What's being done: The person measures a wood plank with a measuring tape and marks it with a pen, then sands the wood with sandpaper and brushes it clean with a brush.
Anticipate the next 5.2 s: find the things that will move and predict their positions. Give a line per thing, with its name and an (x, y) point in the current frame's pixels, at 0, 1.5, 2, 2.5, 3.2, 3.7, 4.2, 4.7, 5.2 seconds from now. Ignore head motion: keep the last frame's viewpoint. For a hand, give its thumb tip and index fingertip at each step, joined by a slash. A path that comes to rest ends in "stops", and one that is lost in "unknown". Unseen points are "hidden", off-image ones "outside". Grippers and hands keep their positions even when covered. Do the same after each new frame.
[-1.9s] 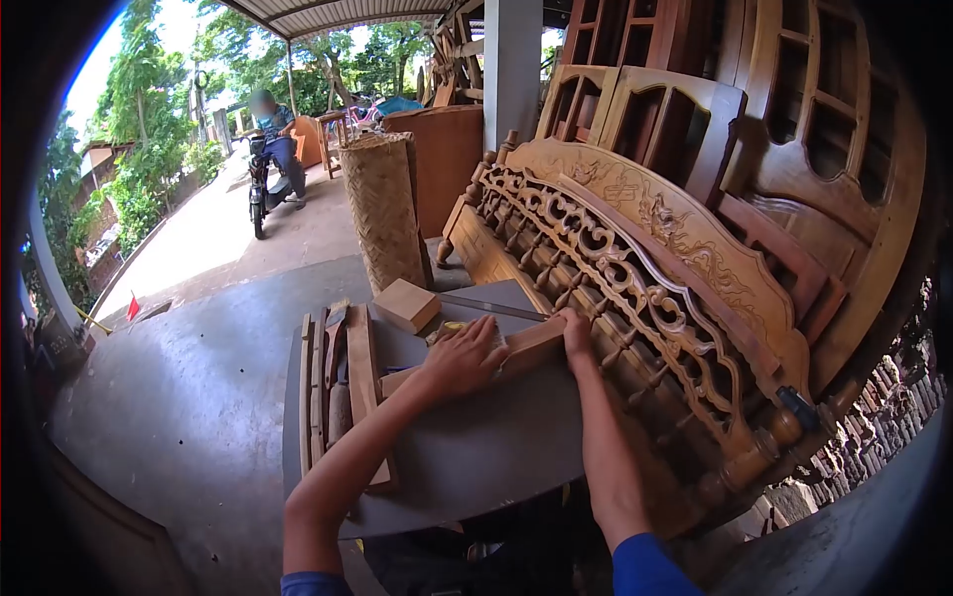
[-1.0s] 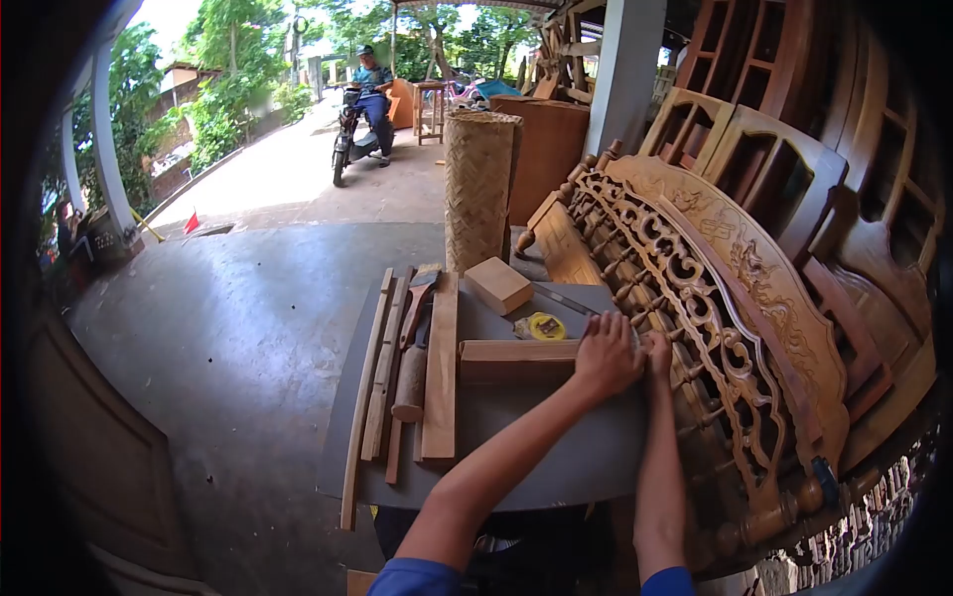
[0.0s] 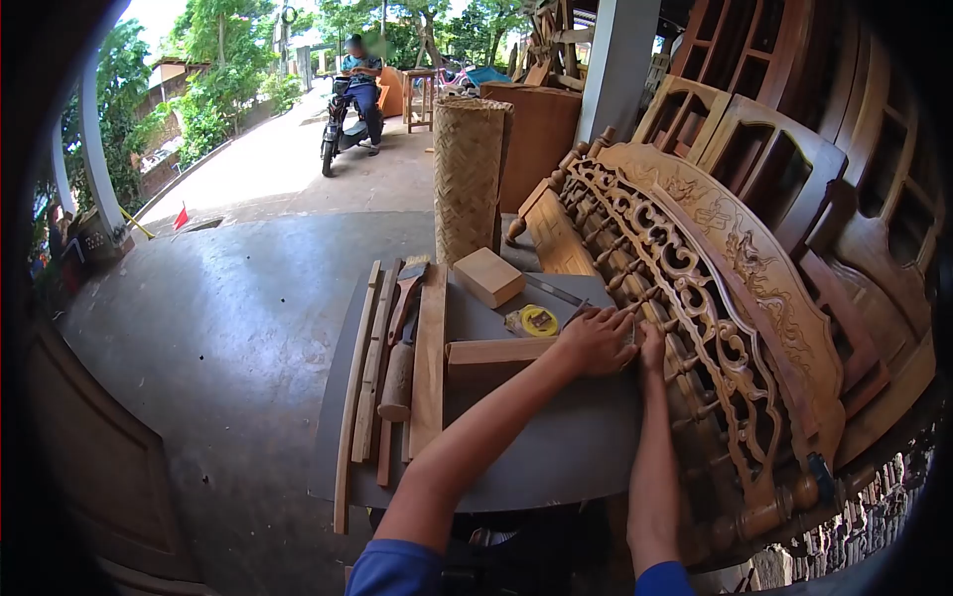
smooth brown wood plank: (536, 358) (533, 359) (548, 357) (547, 368) (553, 356) (543, 372) (563, 380) (558, 392) (563, 392)
maroon sandpaper: (625, 331) (583, 357) (604, 331) (595, 354) (615, 321) (574, 371) (634, 343) (538, 293) (473, 327)
left hand: (634, 348)/(626, 314) (515, 383)/(486, 361) (516, 393)/(493, 368) (518, 404)/(503, 375) (516, 395)/(495, 369) (522, 396)/(510, 365) (532, 425)/(542, 384) (510, 433)/(527, 407) (408, 313)/(392, 315)
right hand: (645, 320)/(632, 327) (584, 326)/(584, 309) (596, 313)/(596, 308) (591, 333)/(588, 321) (602, 306)/(604, 293) (571, 346)/(568, 313) (631, 324)/(635, 300) (533, 275)/(546, 264) (487, 291)/(483, 280)

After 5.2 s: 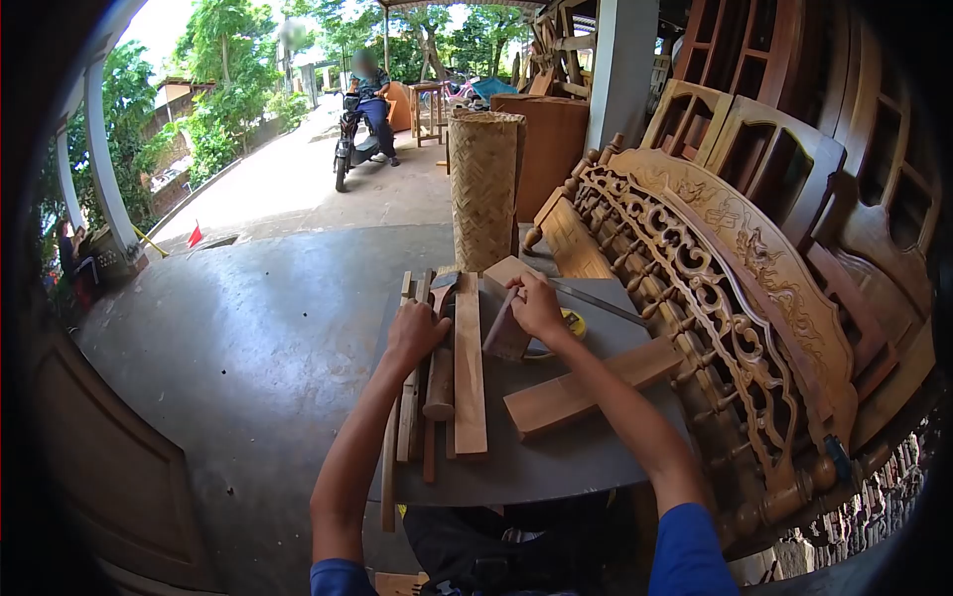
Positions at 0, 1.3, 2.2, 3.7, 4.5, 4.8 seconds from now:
maroon sandpaper: (506, 331) (515, 303) stops
wooden-handled paintbrush: (442, 294) (693, 314) (667, 339) (665, 352) (670, 359) (682, 334)
left hand: (444, 319)/(428, 322) (596, 406)/(571, 372) (596, 405)/(568, 379) stops
right hand: (519, 296)/(514, 285) (669, 319)/(676, 311) (654, 341)/(651, 327) (644, 349)/(644, 352) (650, 352)/(648, 353) (657, 332)/(662, 335)

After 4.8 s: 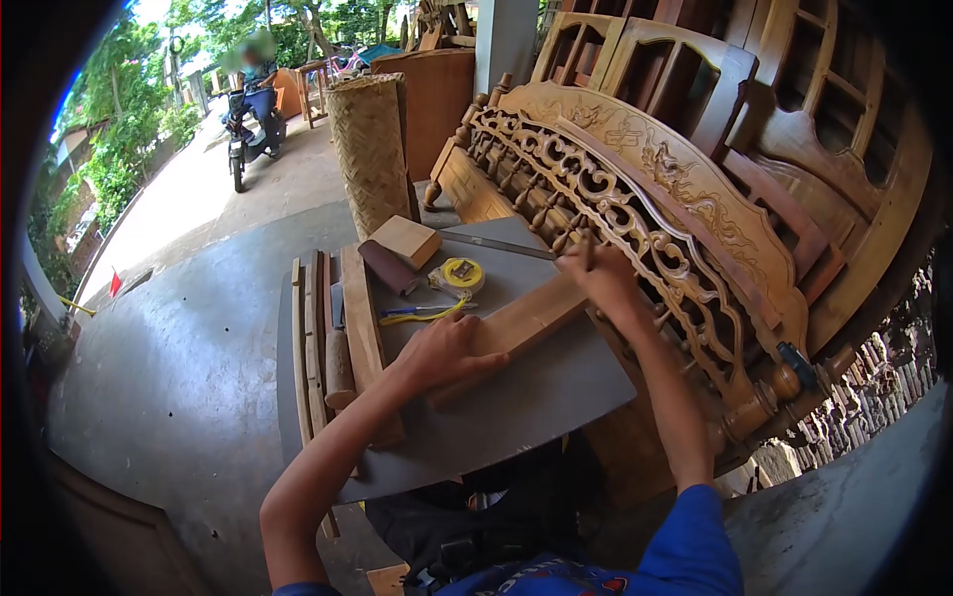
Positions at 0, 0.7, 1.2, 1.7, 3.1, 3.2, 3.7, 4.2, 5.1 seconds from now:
smooth brown wood plank: (514, 329) (530, 321) (498, 338) (479, 288) (508, 232) (518, 236) (534, 254) (545, 260) (519, 257)
wooden-handled paintbrush: (590, 261) (495, 324) (571, 242) (609, 264) (583, 382) (590, 365) (601, 371) (636, 202) (613, 210)
left hand: (505, 360)/(469, 334) (460, 405)/(428, 370) (435, 409)/(403, 357) (424, 317)/(398, 252) (461, 93)/(495, 100) (475, 96)/(509, 108) (485, 63)/(555, 119) (545, 83)/(587, 114) (544, 97)/(576, 122)
right hand: (560, 264)/(567, 265) (459, 340)/(458, 331) (552, 242)/(558, 250) (589, 248)/(581, 254) (570, 374)/(561, 377) (581, 368)/(563, 373) (586, 372)/(578, 368) (626, 243)/(616, 224) (612, 223)/(597, 219)

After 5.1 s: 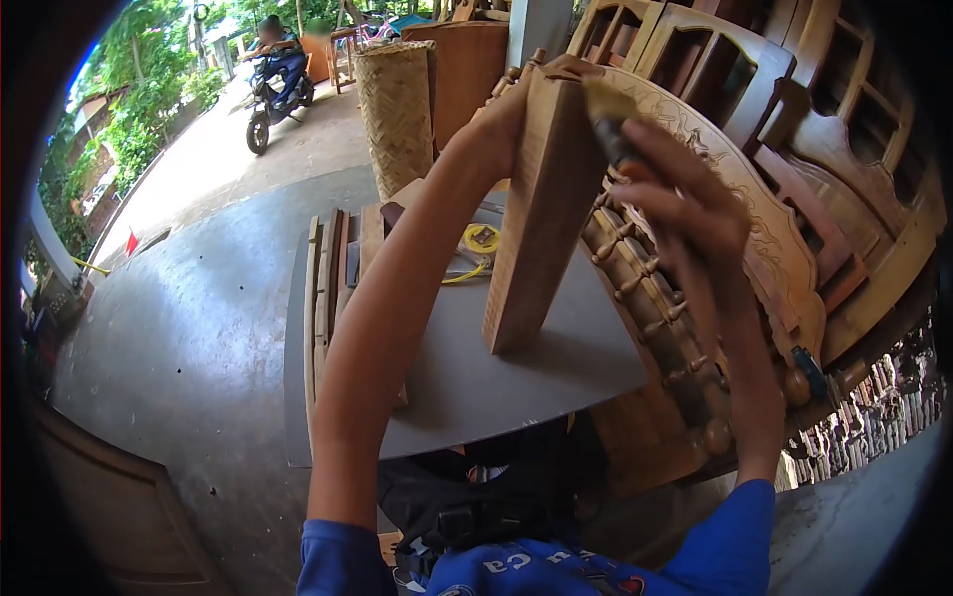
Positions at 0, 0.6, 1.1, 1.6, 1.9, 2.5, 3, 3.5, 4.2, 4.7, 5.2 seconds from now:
smooth brown wood plank: (542, 223) (520, 229) (524, 203) (532, 204) (473, 168) (314, 300) (345, 303) (378, 311) (387, 314) (456, 299) (527, 344)
wooden-handled paintbrush: (643, 179) (579, 245) (558, 347) (582, 329) (547, 353) (546, 302) (654, 258) (552, 270) (703, 318) (681, 372) (677, 388)
left hand: (577, 64)/(610, 92) (563, 50)/(597, 64) (500, 41)/(548, 78) (508, 95)/(548, 122) (478, 113)/(481, 137) (302, 235)/(320, 259) (335, 236)/(354, 260) (368, 251)/(376, 270) (381, 254)/(386, 277) (505, 264)/(469, 252) (553, 370)/(543, 326)
right hand: (642, 193)/(627, 186) (573, 273)/(563, 260) (558, 359)/(540, 354) (569, 332)/(556, 326) (510, 363)/(505, 349) (519, 292)/(516, 292) (629, 256)/(627, 256) (528, 273)/(527, 268) (683, 311)/(682, 307) (667, 366)/(668, 358) (689, 365)/(697, 350)

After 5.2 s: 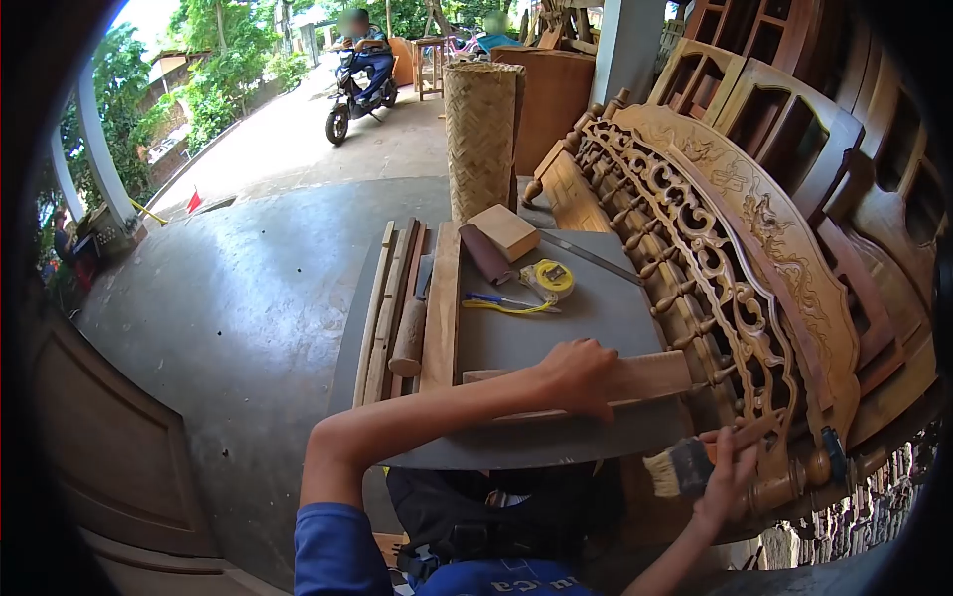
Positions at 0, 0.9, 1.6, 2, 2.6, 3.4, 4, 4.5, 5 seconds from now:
smooth brown wood plank: (581, 386) (565, 386) (565, 379) (551, 377) (553, 372) (555, 403) (560, 403) (571, 411) (571, 413)
wooden-handled paintbrush: (710, 451) (648, 302) (622, 320) (614, 307) stops
light notched wood plank: (442, 313) (442, 313) (442, 313) (442, 313) (442, 313) (439, 324) (425, 272) (580, 309) (587, 370)
long thin pale wood strip: (369, 331) (369, 331) (369, 331) (369, 331) (371, 351) (370, 323) stops
left hand: (601, 416)/(598, 372) (584, 411)/(604, 364) (582, 408)/(596, 364) (446, 302)/(439, 280) (388, 292)/(373, 286) (467, 303)/(441, 260) (433, 223)/(438, 200) (609, 286)/(624, 268) (651, 351)/(651, 348)
right hand: (726, 431)/(736, 417) (639, 278)/(688, 246) (614, 308)/(621, 284) (586, 387)/(604, 340) (572, 392)/(597, 339) (593, 390)/(613, 361) (589, 400)/(609, 360) (597, 425)/(620, 385) (660, 386)/(681, 329)

